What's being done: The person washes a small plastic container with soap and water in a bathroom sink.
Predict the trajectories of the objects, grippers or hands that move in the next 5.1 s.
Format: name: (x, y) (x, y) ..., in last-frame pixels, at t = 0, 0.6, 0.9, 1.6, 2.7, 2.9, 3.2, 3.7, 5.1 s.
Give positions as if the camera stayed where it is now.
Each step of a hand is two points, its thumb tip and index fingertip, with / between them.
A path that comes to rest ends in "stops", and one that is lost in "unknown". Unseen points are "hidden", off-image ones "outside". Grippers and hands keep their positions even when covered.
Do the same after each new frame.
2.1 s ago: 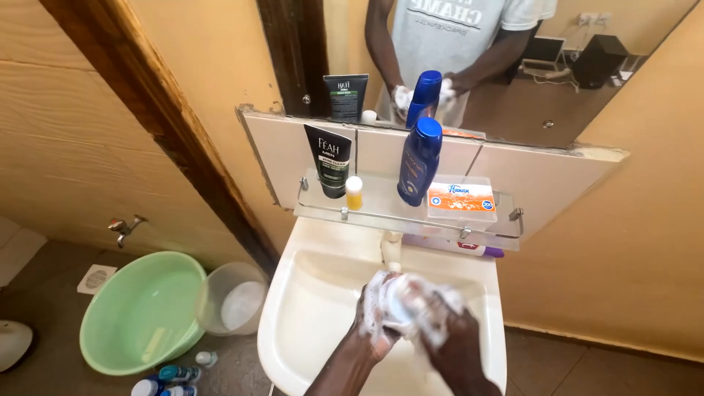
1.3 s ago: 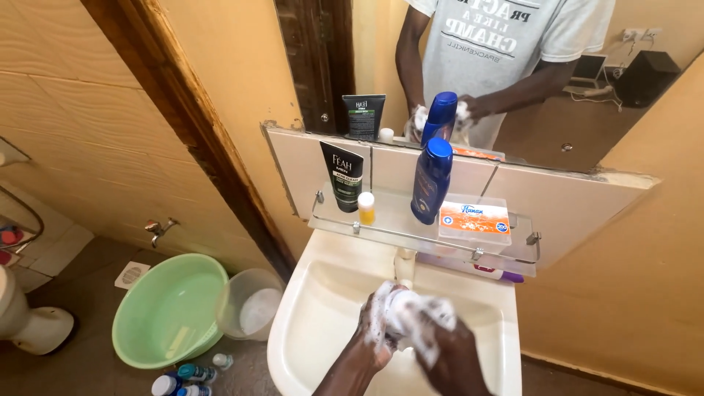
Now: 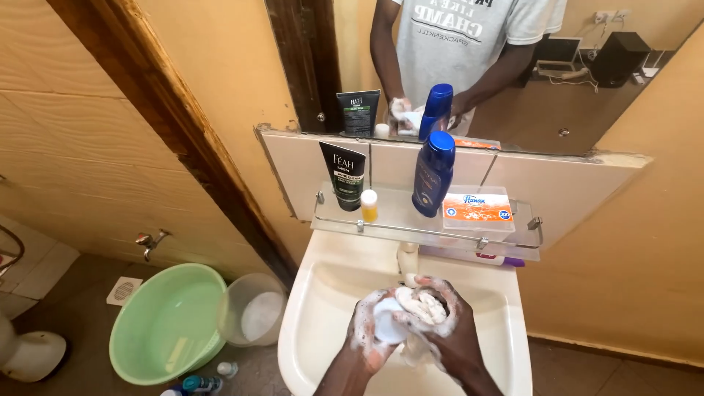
small round jar with white lid: (388, 320) (384, 318) (399, 325) (392, 328) (310, 302) (308, 290) (294, 278) (198, 394) (198, 394)
soapy white washcloth: (421, 307) (411, 326) (411, 347) (441, 345) hidden hidden hidden hidden (399, 371)
clear hinged plastic box with orange label: (479, 211) (479, 211) (479, 211) (479, 211) hidden hidden hidden hidden (475, 233)
left hand: (388, 290)/(399, 290) (374, 297)/(388, 296) (392, 301)/(401, 301) (371, 287)/(393, 295) (310, 298)/(311, 304) (311, 285)/(310, 292) (297, 278)/(300, 279) (298, 272)/(302, 272) (417, 304)/(421, 301)
right hand: (401, 322)/(414, 283) (405, 334)/(392, 321) (414, 313)/(413, 308) (454, 299)/(458, 302) (399, 332)/(393, 324) (402, 313)/(396, 304) (413, 317)/(405, 309) (420, 319)/(413, 306) (493, 255)/(471, 199)

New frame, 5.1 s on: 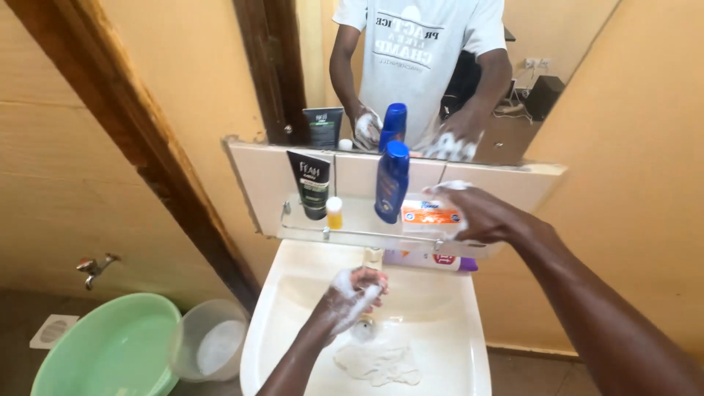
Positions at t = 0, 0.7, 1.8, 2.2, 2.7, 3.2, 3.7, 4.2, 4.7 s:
soapy white washcloth: (378, 363) (378, 363) (378, 363) (378, 363) (378, 363) (378, 363) (363, 331) (358, 312) (401, 329)
clear hinged plastic box with orange label: (430, 216) (448, 239) (325, 339) (341, 308) (343, 275) (346, 282) (316, 292) (305, 297) (306, 278)
left hand: (381, 286)/(385, 283) (441, 288)/(423, 258) (315, 298)/(340, 298) (288, 265)/(302, 263) (307, 291)/(315, 284) (317, 307)/(325, 294) (300, 288)/(297, 286) (296, 289)/(300, 286) (297, 297)/(297, 303)
right hand: (450, 237)/(429, 186) (465, 283)/(475, 249) (350, 393)/(333, 328) (359, 303)/(348, 305) (367, 262)/(346, 264) (374, 274)/(370, 275) (361, 348)/(377, 320) (363, 334)/(368, 307) (396, 322)/(420, 321)

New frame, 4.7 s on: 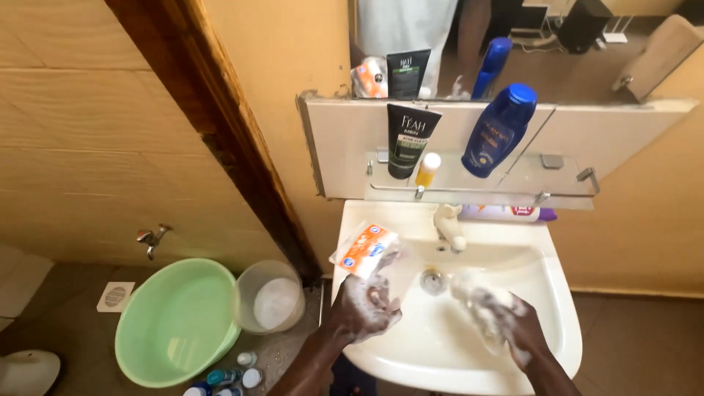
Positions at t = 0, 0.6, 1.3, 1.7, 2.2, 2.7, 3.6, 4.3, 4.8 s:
soapy white washcloth: (482, 301) (452, 323) (452, 323) (437, 324) (457, 311) (453, 266) (430, 294) (423, 262) (409, 290)
clear hinged plastic box with orange label: (374, 260) (431, 263) (404, 259) (392, 285) (408, 274) (411, 284) (396, 279) (384, 272) (381, 277)
left hand: (381, 278)/(380, 285) (409, 290)/(421, 285) (417, 304)/(402, 257) (420, 326)/(402, 291) (437, 329)/(426, 298) (440, 323)/(435, 301) (395, 252)/(406, 253) (390, 255)/(400, 250) (382, 252)/(403, 252)
right hand: (479, 295)/(495, 292) (464, 270)/(460, 246) (443, 288)/(444, 270) (431, 336)/(433, 307) (431, 313)/(441, 306) (433, 267)/(441, 250) (425, 318)/(423, 300) (408, 252)/(418, 238) (406, 281)/(410, 273)

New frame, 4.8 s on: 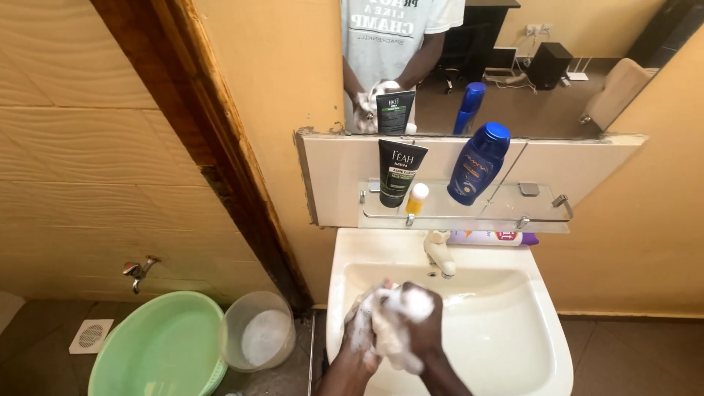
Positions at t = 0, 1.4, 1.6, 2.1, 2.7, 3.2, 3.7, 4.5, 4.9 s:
soapy white washcloth: (400, 321) (443, 308) (480, 283) (476, 310) (472, 286) (455, 301) (413, 310) (420, 317) (425, 320)
clear hinged plastic box with orange label: (372, 308) hidden (426, 294) (425, 310) (436, 304) (399, 291) (390, 290) stops
right hand: (397, 312)/(401, 303) (436, 313)/(447, 295) (463, 266)/(474, 246) (464, 308)/(477, 285) (459, 283)/(465, 272) (433, 322)/(438, 284) (423, 310)/(421, 273) (418, 317)/(429, 290) (417, 317)/(432, 293)

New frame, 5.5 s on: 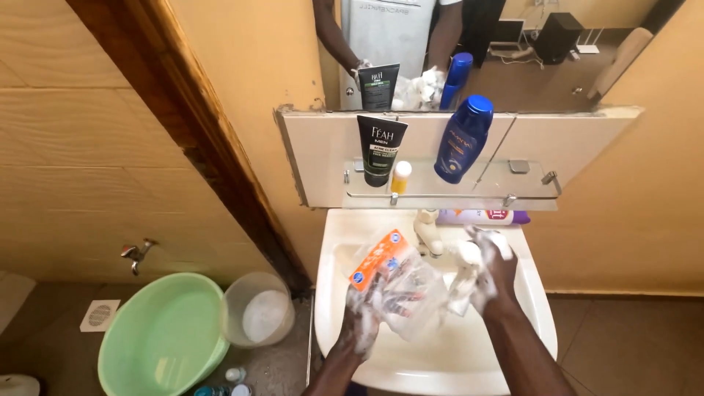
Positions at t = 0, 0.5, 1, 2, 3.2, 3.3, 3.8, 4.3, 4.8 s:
soapy white washcloth: (469, 275) (457, 297) (433, 259) (427, 270) (395, 279) (423, 262) (417, 265) (441, 256) (447, 252)
clear hinged plastic box with orange label: (398, 284) (400, 285) (422, 279) (400, 295) (394, 290) (398, 293) (396, 285) (419, 286) (421, 275)
left hand: (388, 270)/(393, 263) (374, 265)/(380, 258) (366, 263)/(418, 285) (392, 295)/(391, 284) (391, 285)/(396, 263) (382, 280)/(391, 259) (388, 294)/(384, 257) (409, 300)/(409, 264) (418, 284)/(410, 258)
right hand: (464, 239)/(464, 233) (467, 259)/(456, 254) (429, 283)/(419, 253) (423, 296)/(421, 269) (387, 281)/(401, 257) (402, 269)/(412, 254) (406, 271)/(417, 258) (427, 270)/(442, 244) (429, 264)/(442, 236)

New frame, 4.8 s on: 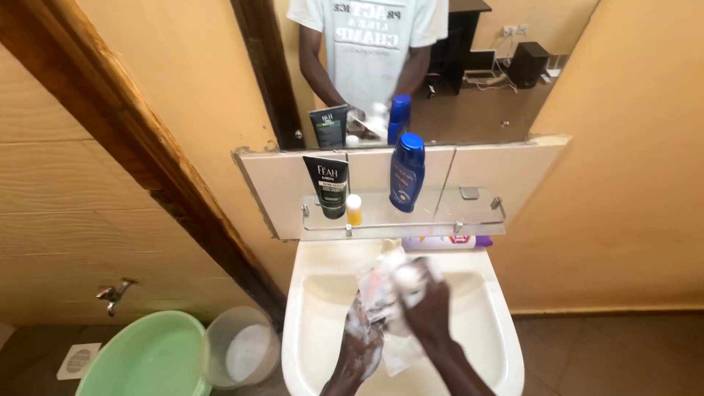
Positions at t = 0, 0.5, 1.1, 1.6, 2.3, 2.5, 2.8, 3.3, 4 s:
soapy white washcloth: (407, 279) (403, 294) (427, 283) (438, 317) (412, 348) (406, 338) (422, 332) (396, 325) (423, 296)
clear hinged plastic box with orange label: (385, 303) (385, 295) (340, 313) (339, 312) (313, 312) (317, 304) (346, 306) (362, 316) (333, 302)
left hand: (382, 312)/(375, 285) (370, 314)/(372, 277) (333, 324)/(326, 308) (335, 328)/(328, 307) (300, 331)/(297, 306) (307, 324)/(297, 302) (323, 310)/(315, 292) (345, 317)/(373, 310) (317, 304)/(341, 287)
right hand: (389, 292)/(402, 263) (406, 309)/(398, 284) (440, 283)/(447, 260) (443, 314)/(443, 267) (428, 330)/(433, 325) (417, 342)/(427, 324) (438, 311)/(435, 306) (398, 338)/(395, 305) (447, 302)/(438, 262)

